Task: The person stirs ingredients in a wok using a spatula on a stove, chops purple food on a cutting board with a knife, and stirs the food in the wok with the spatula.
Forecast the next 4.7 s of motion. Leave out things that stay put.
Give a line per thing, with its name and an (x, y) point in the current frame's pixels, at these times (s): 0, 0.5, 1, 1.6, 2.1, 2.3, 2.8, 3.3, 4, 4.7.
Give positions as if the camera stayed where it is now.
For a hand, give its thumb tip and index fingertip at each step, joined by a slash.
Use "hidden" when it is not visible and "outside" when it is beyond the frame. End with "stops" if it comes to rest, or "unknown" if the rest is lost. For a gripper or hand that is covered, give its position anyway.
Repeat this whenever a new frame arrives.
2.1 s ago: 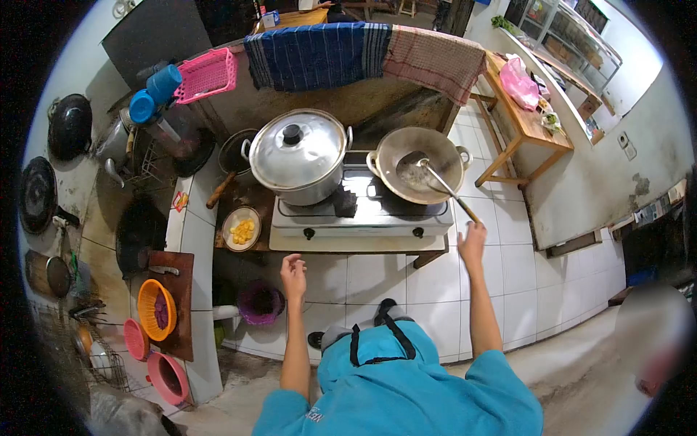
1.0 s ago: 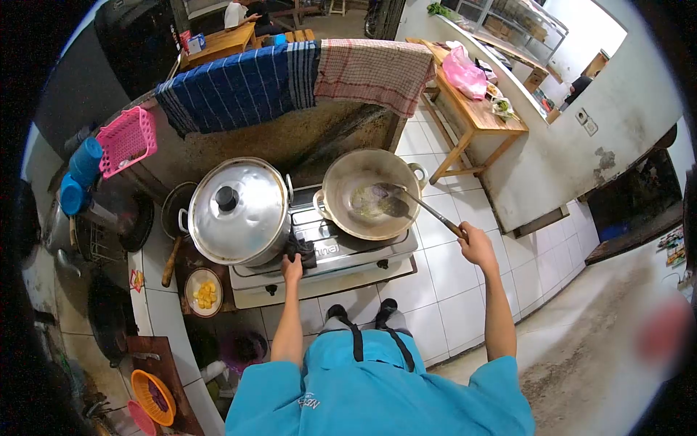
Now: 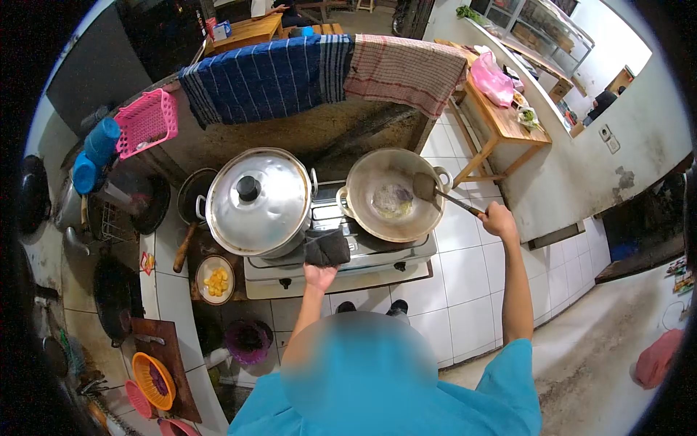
dark pot-holder cloth: (327, 250) (323, 250) (327, 245) (329, 216) (343, 204) stops
left hand: (309, 246)/(324, 236) (310, 247)/(326, 238) (317, 244)/(327, 236) (318, 216)/(320, 214) (341, 196)/(333, 205) (343, 195)/(332, 202) (344, 198)/(331, 197) (334, 185)/(341, 190) (344, 192)/(329, 198) (346, 191)/(332, 199)
right hand: (480, 215)/(490, 216) (476, 215)/(486, 219) (489, 199)/(499, 202) (490, 198)/(501, 200) (486, 195)/(495, 195) (484, 198)/(494, 199) (484, 197)/(496, 201) (485, 195)/(495, 196) (483, 190)/(494, 194) (482, 198)/(493, 198)

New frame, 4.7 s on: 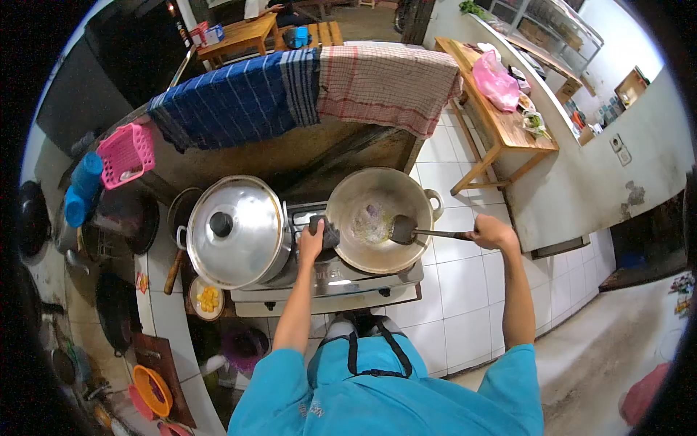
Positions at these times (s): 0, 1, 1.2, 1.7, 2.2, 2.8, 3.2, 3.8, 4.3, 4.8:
long-handled metal spatula: (432, 232) (422, 226) (427, 231) (431, 234) (426, 230) (427, 234) (430, 232) (435, 237) (422, 223) (428, 222)
right hand: (469, 236)/(482, 235) (464, 235)/(476, 236) (464, 238)/(478, 239) (467, 243)/(480, 242) (462, 240)/(476, 244) (464, 244)/(476, 246) (469, 252)/(478, 256) (473, 257)/(474, 255) (466, 229)/(472, 226) (468, 230)/(475, 224)

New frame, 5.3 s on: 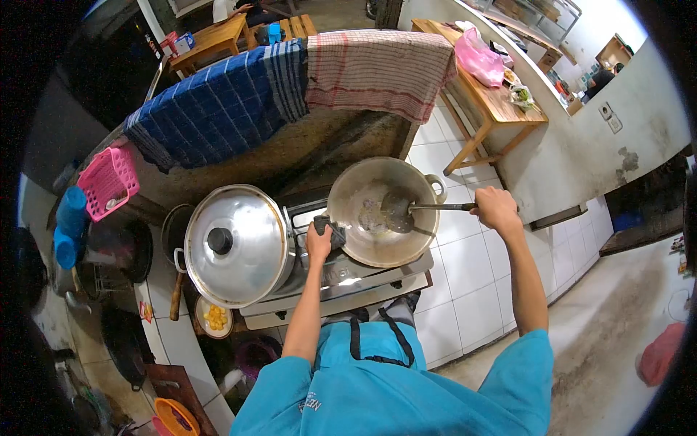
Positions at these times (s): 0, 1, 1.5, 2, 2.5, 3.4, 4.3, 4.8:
long-handled metal spatula: (431, 207) (437, 213) (437, 215) (443, 212) (443, 217) (438, 213) stops

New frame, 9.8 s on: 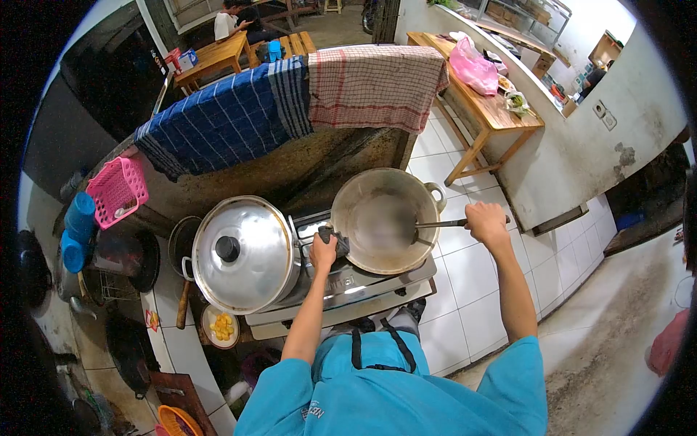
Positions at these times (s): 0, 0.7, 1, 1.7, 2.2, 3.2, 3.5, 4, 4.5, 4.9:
right hand: (469, 227)/(478, 221) (473, 225)/(476, 219) (475, 226)/(478, 219) (480, 226)/(483, 223) (482, 217)/(480, 218) (481, 217)/(482, 216) (478, 220)/(483, 214) (476, 216)/(480, 212) (479, 213)/(478, 214) (475, 218)/(479, 214)

